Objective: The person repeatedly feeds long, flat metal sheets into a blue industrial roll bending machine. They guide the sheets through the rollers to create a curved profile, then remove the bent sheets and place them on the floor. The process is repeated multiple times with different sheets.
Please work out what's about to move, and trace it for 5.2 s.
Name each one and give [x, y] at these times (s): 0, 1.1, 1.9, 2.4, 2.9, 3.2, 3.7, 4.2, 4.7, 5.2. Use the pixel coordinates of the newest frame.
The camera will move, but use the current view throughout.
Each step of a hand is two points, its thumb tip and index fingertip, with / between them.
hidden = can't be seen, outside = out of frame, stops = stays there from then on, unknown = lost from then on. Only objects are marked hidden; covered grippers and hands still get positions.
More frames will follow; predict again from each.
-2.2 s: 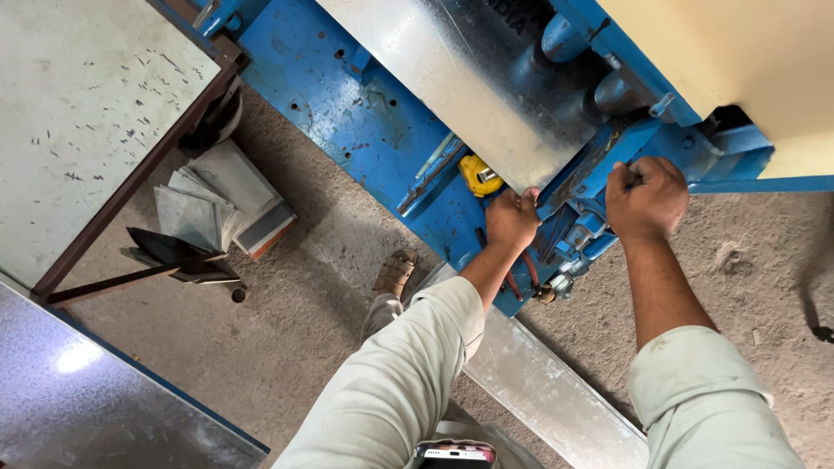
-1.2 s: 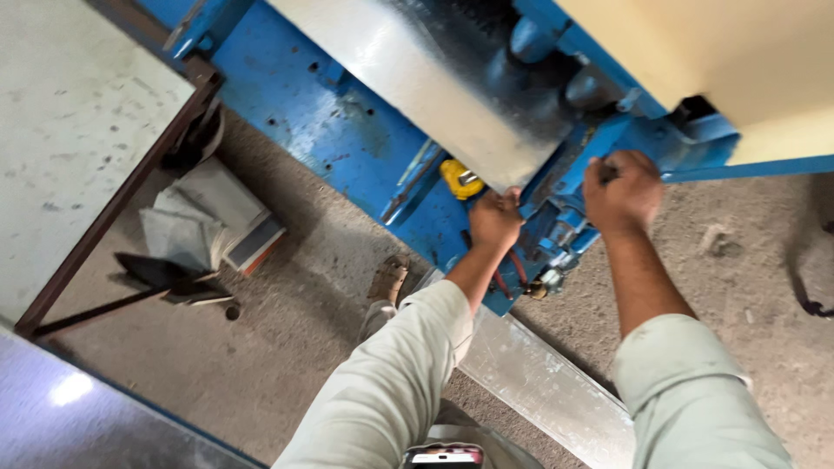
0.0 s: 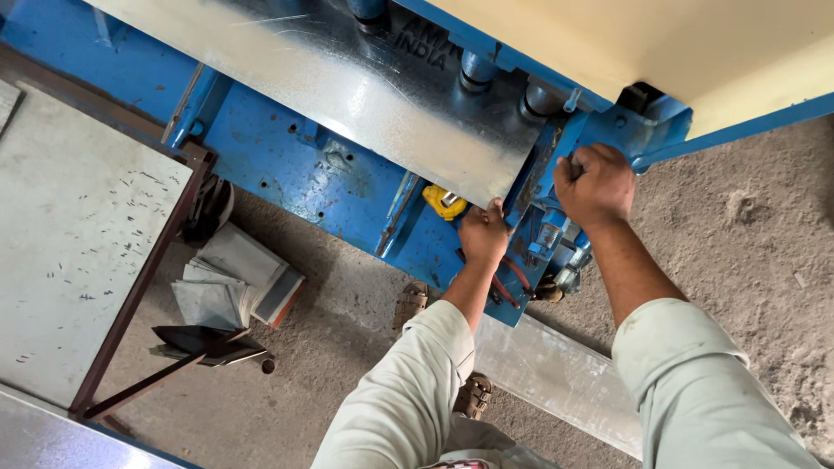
long galvanized metal sheet with printed logos: [332, 72] [308, 60] [223, 68] outside outside outside outside outside outside outside
left hand: [498, 199]/[497, 217] [497, 200]/[496, 220] [474, 227]/[471, 241] [398, 357]/[410, 361] outside outside outside outside outside outside
right hand: [561, 159]/[580, 177] [560, 161]/[576, 180] [557, 162]/[575, 173] [558, 315]/[559, 313] outside outside outside outside outside outside

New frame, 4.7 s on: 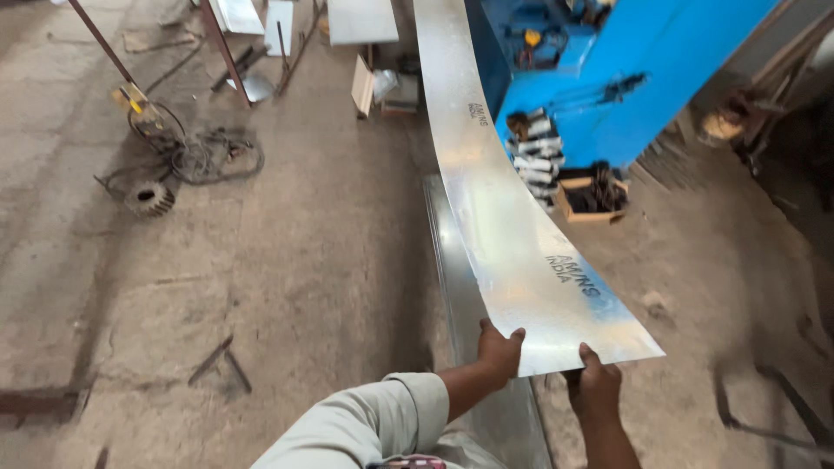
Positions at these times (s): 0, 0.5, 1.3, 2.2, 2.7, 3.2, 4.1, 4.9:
long galvanized metal sheet with printed logos: [482, 176] [493, 355] outside [474, 310] stops
left hand: [524, 333]/[491, 321] outside outside outside unknown
right hand: [585, 350]/[582, 339] outside outside outside outside outside [445, 153]/[440, 156] [451, 77]/[448, 84]

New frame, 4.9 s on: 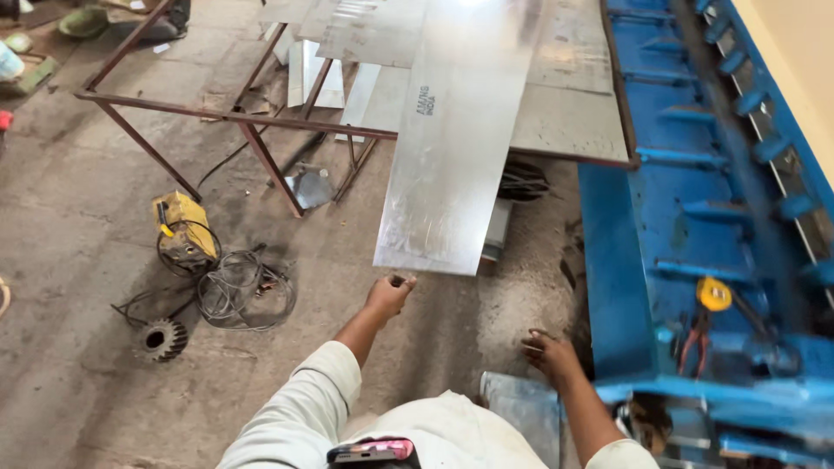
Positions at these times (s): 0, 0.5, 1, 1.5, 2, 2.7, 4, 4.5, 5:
long plain galvanized metal sheet: [463, 111] [460, 105] [447, 114] [527, 106] [624, 85] [677, 142] [691, 171] [694, 175] [696, 164]
left hand: [415, 281]/[409, 290] [410, 209]/[393, 206] [402, 208]/[383, 207] [443, 205]/[438, 222] [577, 238]/[566, 252] [662, 289]/[659, 290] [671, 317]/[668, 320] stops
right hand: [536, 332]/[530, 328] [482, 241]/[489, 243] [464, 231]/[461, 239] [546, 246]/[541, 252] [674, 349]/[665, 352] [727, 343]/[725, 346] [766, 308]/[766, 319] [767, 311]/[766, 322] [772, 313]/[771, 323]

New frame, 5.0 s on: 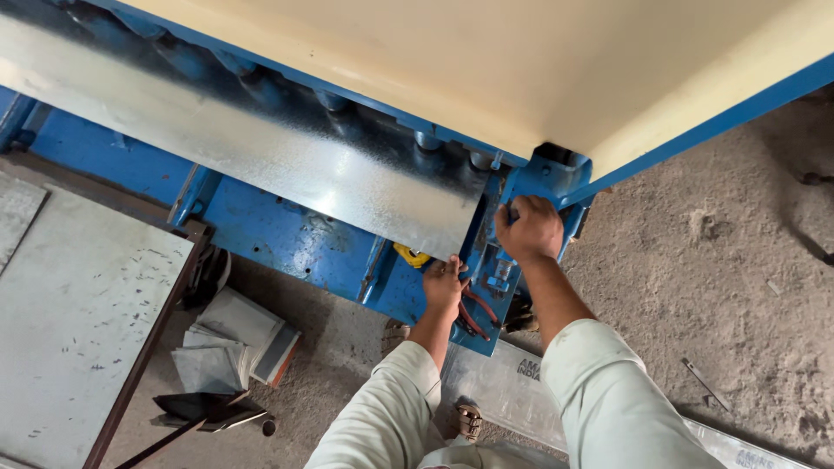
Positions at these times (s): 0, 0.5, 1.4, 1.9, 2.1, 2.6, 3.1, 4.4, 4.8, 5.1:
long plain galvanized metal sheet: [254, 143] [251, 145] [254, 141] [259, 142] [260, 144] [268, 142] [272, 148] [335, 176] [345, 177] [346, 176]
left hand: [455, 256]/[460, 263] [454, 255]/[459, 264] [455, 255]/[459, 265] [455, 256]/[460, 265] [456, 256]/[460, 264] [455, 251]/[456, 256] [450, 255]/[447, 251] [455, 249]/[454, 249] [458, 245]/[455, 251] [459, 245]/[456, 257]

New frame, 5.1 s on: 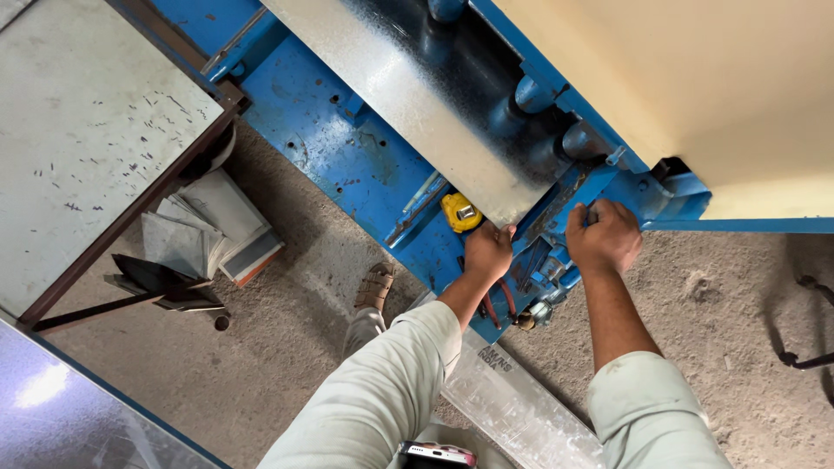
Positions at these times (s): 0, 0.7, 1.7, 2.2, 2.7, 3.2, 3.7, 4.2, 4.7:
long plain galvanized metal sheet: [424, 104] [416, 100] [414, 87] [411, 81] [393, 52] [379, 28] [391, 55] [384, 51] [378, 51]
left hand: [512, 225]/[501, 235] [512, 224]/[501, 234] [513, 223]/[505, 231] [515, 221]/[504, 232] [518, 223]/[504, 235] [515, 223]/[502, 236] [508, 224]/[499, 235] [506, 225]/[496, 233] [494, 216]/[490, 228]

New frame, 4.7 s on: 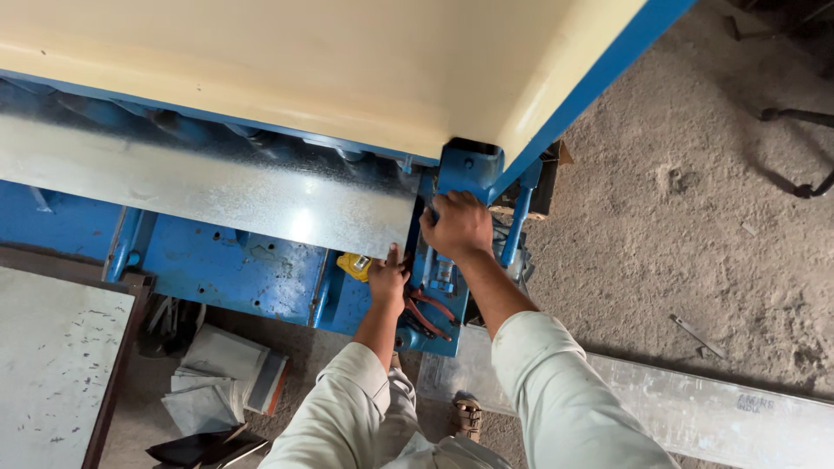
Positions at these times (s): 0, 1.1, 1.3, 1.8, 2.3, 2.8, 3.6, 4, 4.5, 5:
long plain galvanized metal sheet: [215, 182] [19, 284] [14, 346] [142, 450] outside outside outside outside outside outside
left hand: [394, 246]/[398, 257] [312, 415]/[325, 416] outside outside outside outside outside outside outside outside
right hand: [428, 212]/[440, 209] [412, 320]/[404, 326] [395, 382]/[392, 391] outside/[460, 455] outside outside outside outside outside outside

